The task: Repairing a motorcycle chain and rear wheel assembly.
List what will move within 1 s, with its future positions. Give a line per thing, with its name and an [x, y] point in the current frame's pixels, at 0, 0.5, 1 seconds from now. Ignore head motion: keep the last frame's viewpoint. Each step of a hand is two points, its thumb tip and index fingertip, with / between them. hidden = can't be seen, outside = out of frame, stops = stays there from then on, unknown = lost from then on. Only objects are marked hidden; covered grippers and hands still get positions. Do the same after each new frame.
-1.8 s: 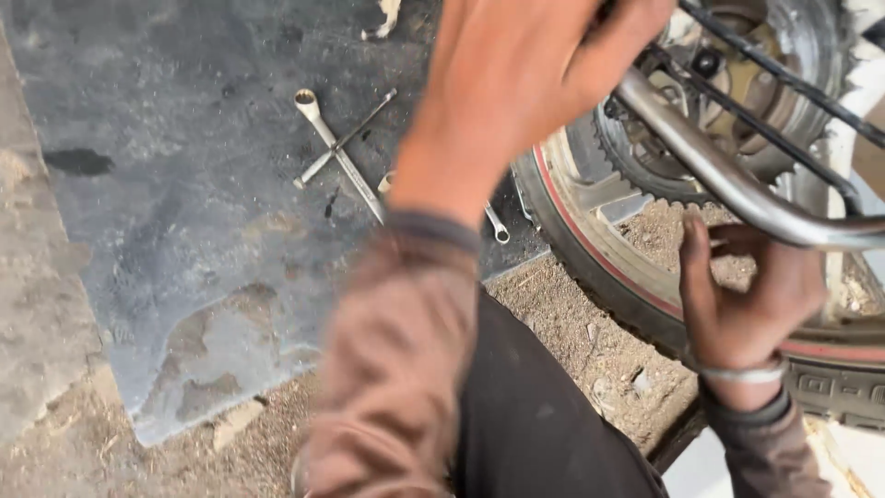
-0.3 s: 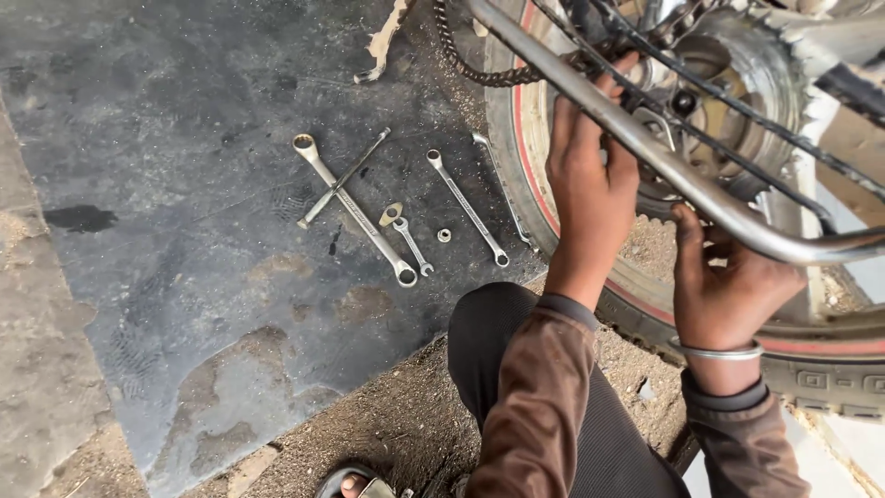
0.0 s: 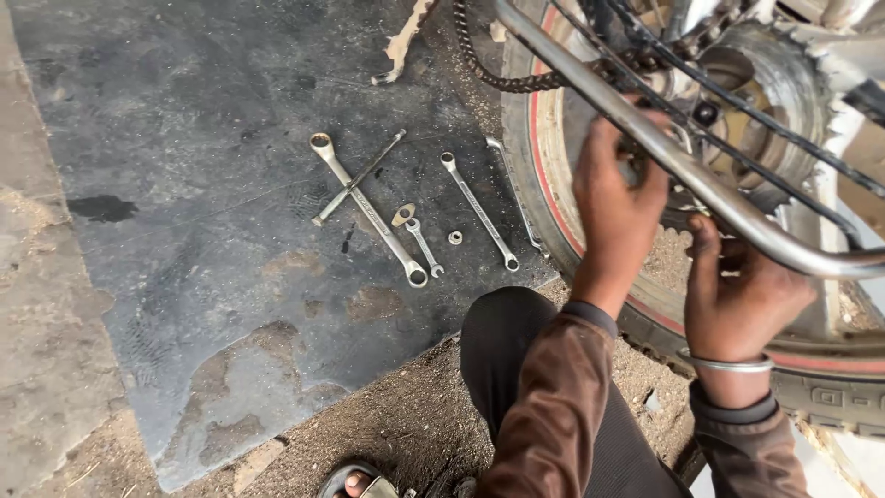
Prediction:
left hand: [658, 140]/[633, 100] [622, 181]/[614, 157] [444, 209]/[431, 191]

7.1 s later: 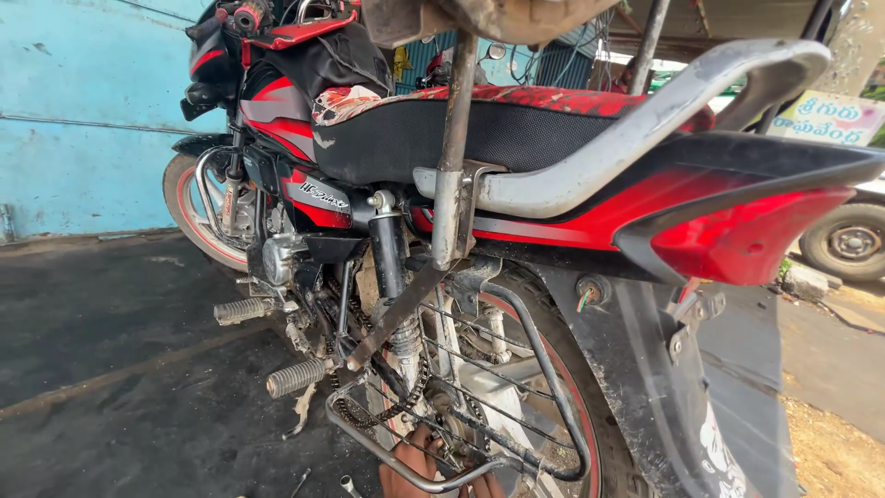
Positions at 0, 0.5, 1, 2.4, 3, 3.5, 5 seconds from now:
toothed rear sprocket with hub: [449, 426] [444, 435] [459, 428] [439, 406] [462, 388] [467, 394] [464, 384]
left hand: [434, 444]/[427, 439] [432, 443]/[422, 442] [441, 439]/[430, 437] [417, 430]/[412, 411] outside outside [444, 421]/[444, 387]

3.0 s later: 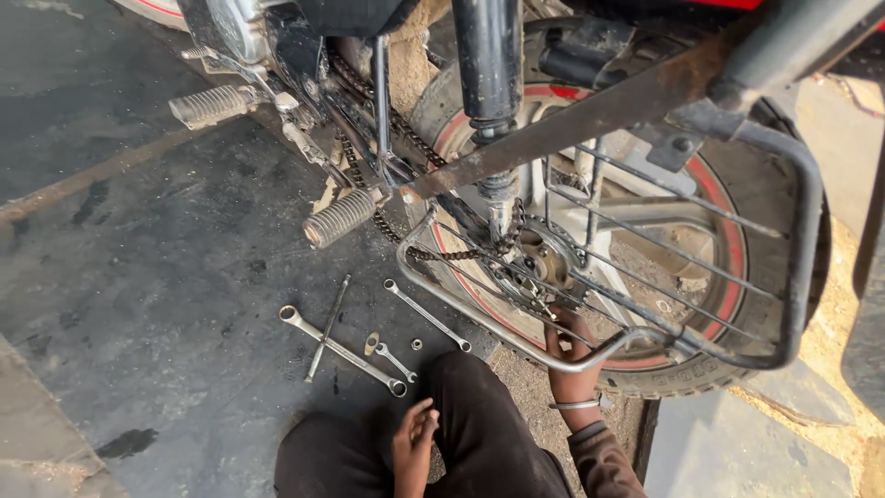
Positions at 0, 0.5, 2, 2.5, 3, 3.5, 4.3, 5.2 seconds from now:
toothed rear sprocket with hub: [539, 266] [539, 266] [540, 258] [517, 254] [513, 255] [523, 262] stops
left hand: [436, 411]/[433, 400] [458, 400]/[456, 389] [519, 308]/[517, 269] [544, 294]/[520, 236] [539, 295]/[519, 238] [478, 359]/[474, 341] [535, 346]/[506, 340] [544, 350]/[525, 358]
right hand: [546, 322]/[555, 308] [552, 320]/[563, 308] [546, 323]/[562, 303] [584, 334]/[599, 328] [586, 328]/[602, 316] [577, 295]/[599, 271] [586, 321]/[613, 300] [600, 463]/[601, 439]

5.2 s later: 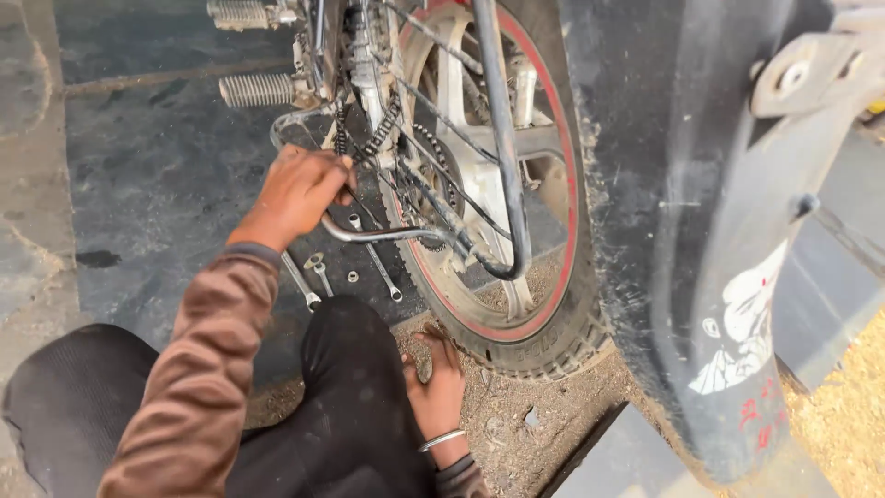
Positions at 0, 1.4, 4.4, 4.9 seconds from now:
toothed rear sprocket with hub: [426, 180] [426, 180] [426, 144] [426, 133]
left hand: [344, 172]/[345, 196] [353, 165]/[355, 178] [403, 155]/[404, 151] [406, 161]/[399, 140]
right hand: [410, 358]/[421, 337] [368, 316]/[362, 304] unknown

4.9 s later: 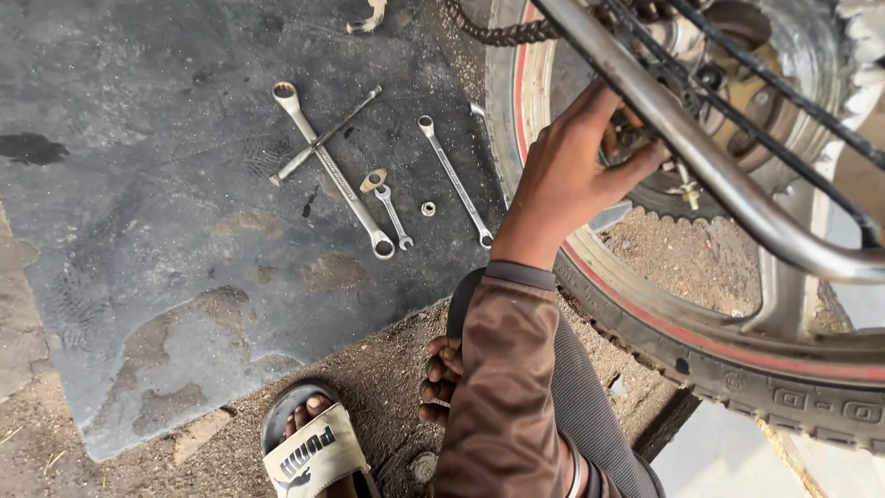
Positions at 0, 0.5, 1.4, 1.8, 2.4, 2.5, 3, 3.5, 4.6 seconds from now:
toothed rear sprocket with hub: [726, 90] [714, 107] [696, 102] [698, 103] [700, 109] [700, 104] [704, 100] [700, 100] [692, 101]
left hand: [658, 145]/[644, 94] [652, 152]/[642, 115] [662, 148]/[637, 98] [660, 147]/[635, 98] [660, 153]/[640, 106] [661, 153]/[639, 108] [662, 147]/[636, 106] [662, 147]/[640, 103] [654, 142]/[633, 100]

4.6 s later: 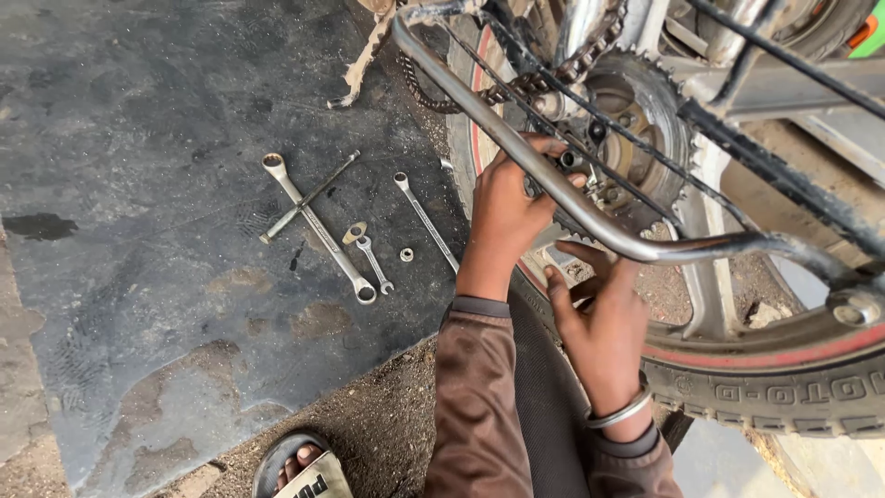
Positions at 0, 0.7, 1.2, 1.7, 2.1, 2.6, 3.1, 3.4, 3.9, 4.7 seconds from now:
right hand: [557, 275]/[602, 252] [565, 271]/[630, 213] [578, 267]/[653, 221] [565, 261]/[650, 205] [564, 259]/[637, 205] [592, 224]/[621, 194] [596, 230]/[615, 208] [629, 233]/[634, 214] [613, 236]/[644, 201] [609, 250]/[631, 235]

